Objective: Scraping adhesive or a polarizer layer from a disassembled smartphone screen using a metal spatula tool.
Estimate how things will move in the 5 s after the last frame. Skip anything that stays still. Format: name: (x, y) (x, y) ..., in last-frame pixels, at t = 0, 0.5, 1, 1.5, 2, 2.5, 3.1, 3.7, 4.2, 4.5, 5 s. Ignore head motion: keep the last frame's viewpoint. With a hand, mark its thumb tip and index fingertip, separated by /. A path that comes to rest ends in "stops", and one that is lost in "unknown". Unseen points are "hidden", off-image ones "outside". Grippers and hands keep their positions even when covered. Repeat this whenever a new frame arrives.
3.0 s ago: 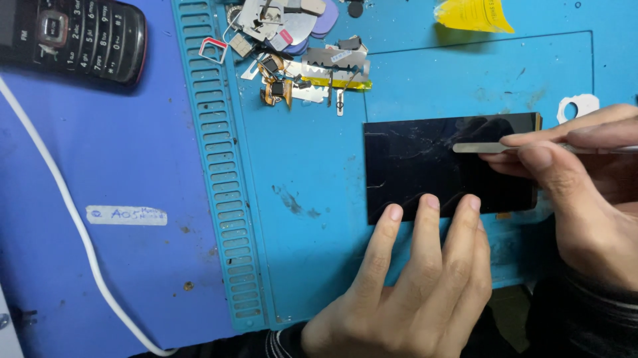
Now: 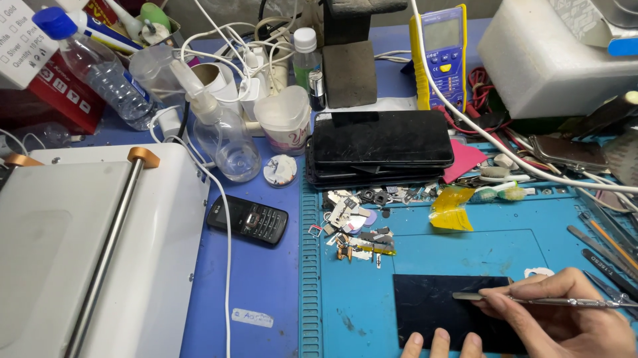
metal spatula tool: (543, 301) (541, 300) (530, 296) (504, 304) (507, 307) (504, 312) (510, 315) (515, 319) (508, 316) (512, 318) (503, 316)
right hand: (496, 300)/(522, 299) (494, 303)/(517, 298) (486, 300)/(508, 299) (483, 302)/(496, 288) (488, 305)/(496, 294) (487, 308)/(492, 299) (489, 313)/(486, 317) (494, 317)/(496, 314) (487, 313)/(490, 309) (491, 320)/(484, 322) (482, 316)/(487, 308)

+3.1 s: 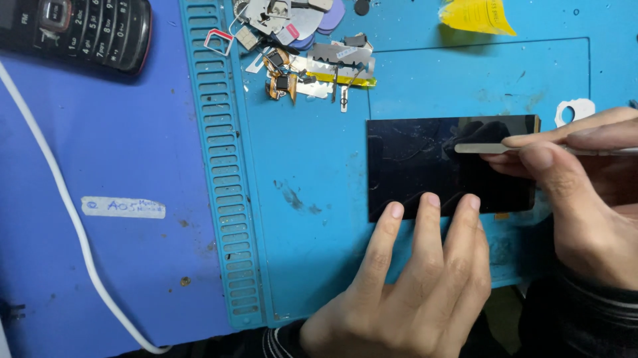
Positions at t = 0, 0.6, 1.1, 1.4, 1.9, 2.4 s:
metal spatula tool: (570, 151) (575, 156) (570, 154) (564, 153) (562, 154) (568, 174)
left hand: (463, 239)/(475, 221) (470, 242)/(475, 225) (471, 243)/(476, 223) (469, 242)/(477, 225) (473, 243)/(478, 223) (479, 258)/(483, 242)
right hand: (533, 146)/(521, 149) (538, 151)/(541, 146) (533, 146)/(538, 140) (528, 154)/(508, 153) (522, 151)/(536, 140) (529, 172)/(575, 153)

